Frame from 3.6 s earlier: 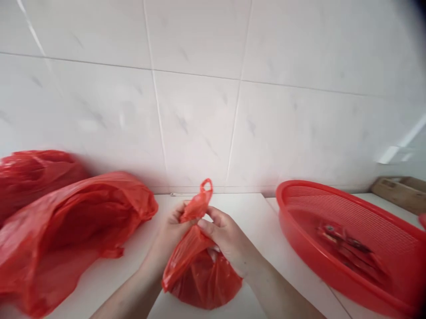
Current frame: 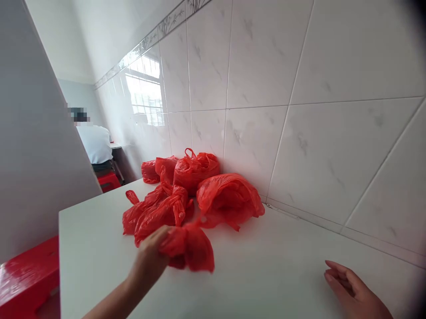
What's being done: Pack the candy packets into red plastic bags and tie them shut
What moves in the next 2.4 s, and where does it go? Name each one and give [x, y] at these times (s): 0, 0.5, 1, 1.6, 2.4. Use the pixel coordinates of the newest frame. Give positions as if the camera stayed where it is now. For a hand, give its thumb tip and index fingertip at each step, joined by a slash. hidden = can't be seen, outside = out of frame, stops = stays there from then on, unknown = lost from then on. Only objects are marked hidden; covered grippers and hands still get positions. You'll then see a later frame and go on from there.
filled red plastic bag: [190, 248] [183, 232] stops
empty red plastic bag: hidden hidden hidden [251, 238] [323, 260]
left hand: [171, 246]/[181, 239] [209, 240]/[217, 223] [222, 185]/[227, 178] [230, 195]/[235, 183] [314, 255]/[319, 252]
right hand: [327, 273]/[326, 266] [304, 268]/[301, 256] [231, 207]/[229, 196] [262, 233]/[258, 236] [365, 297]/[352, 281]

